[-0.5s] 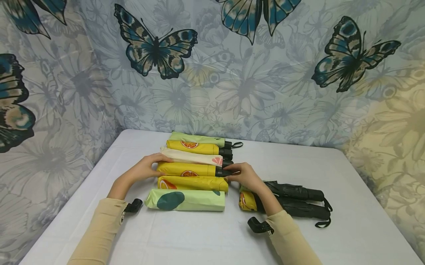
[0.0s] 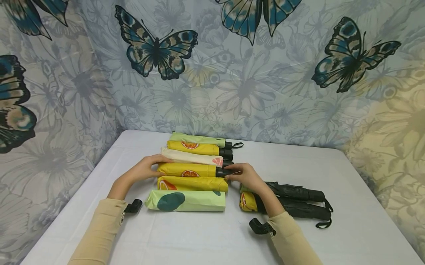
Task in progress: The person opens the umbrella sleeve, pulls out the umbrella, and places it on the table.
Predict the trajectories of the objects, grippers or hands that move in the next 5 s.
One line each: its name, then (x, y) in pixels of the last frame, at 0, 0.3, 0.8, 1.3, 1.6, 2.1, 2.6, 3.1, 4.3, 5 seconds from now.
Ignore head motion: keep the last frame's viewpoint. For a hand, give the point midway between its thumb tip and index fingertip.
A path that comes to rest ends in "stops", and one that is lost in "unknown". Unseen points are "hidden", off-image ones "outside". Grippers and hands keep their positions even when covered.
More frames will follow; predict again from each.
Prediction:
black and green folded umbrella: (223, 172) (224, 172) (225, 171) (229, 171) (230, 169) (233, 168) (236, 168) (242, 167) (263, 169) (277, 174)
right hand: (231, 173) (231, 173) (237, 171) (245, 168) (252, 166) (258, 163) (264, 162) (276, 160) (305, 157) (321, 166)

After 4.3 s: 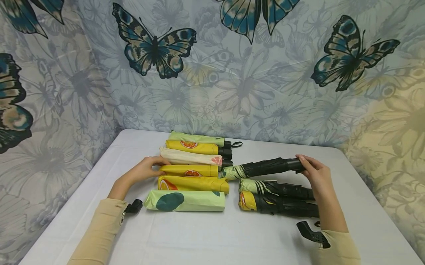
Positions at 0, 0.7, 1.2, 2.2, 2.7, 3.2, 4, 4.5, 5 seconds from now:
black and green folded umbrella: (262, 168) (276, 173) (277, 176) (278, 177) (282, 180) stops
right hand: (304, 156) (320, 165) (317, 168) (316, 176) (316, 165) (294, 151) (249, 152) (233, 158) (230, 164)

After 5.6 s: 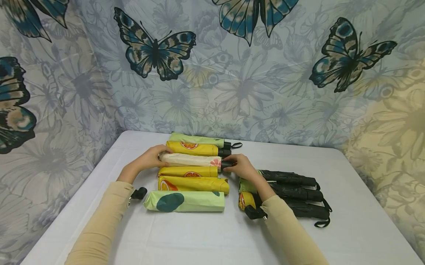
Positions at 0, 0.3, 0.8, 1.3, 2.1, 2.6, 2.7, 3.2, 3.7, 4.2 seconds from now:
black and green folded umbrella: (226, 166) (226, 165) (227, 163) (228, 161) (232, 159) (236, 159) (237, 159) (241, 158) (250, 158) (262, 158)
right hand: (229, 165) (231, 164) (233, 161) (239, 159) (250, 155) (260, 155) (262, 154) (276, 150) (288, 149) (303, 151)

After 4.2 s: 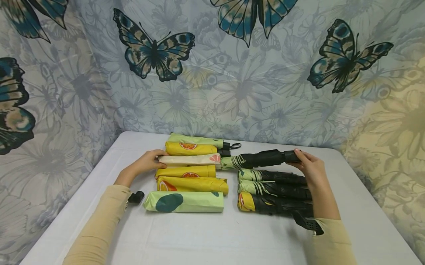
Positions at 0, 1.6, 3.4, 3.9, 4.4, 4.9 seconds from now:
black and green folded umbrella: (260, 158) (274, 164) (274, 167) stops
left hand: (174, 163) (173, 163) (173, 163) (173, 163) (174, 158) (177, 145)
right hand: (301, 151) (317, 158) (315, 168) unknown

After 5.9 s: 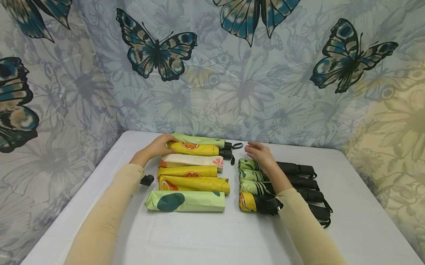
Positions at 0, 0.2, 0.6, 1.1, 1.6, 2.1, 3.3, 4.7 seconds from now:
black folded umbrella: (225, 154) (225, 154) (225, 154) (224, 154) (224, 154) (225, 154) (225, 152) (234, 148)
right hand: (254, 145) (249, 146) (241, 147) (234, 150) (232, 153) (233, 155) (232, 151) (259, 141)

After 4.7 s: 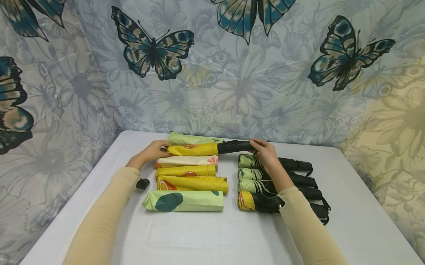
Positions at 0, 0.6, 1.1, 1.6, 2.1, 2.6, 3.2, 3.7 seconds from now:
black folded umbrella: (232, 146) (235, 147) (238, 148) (240, 145) (242, 145) (242, 148) stops
right hand: (257, 140) (261, 139) (271, 139) (275, 134) (278, 134) (277, 138) (275, 141) (275, 143)

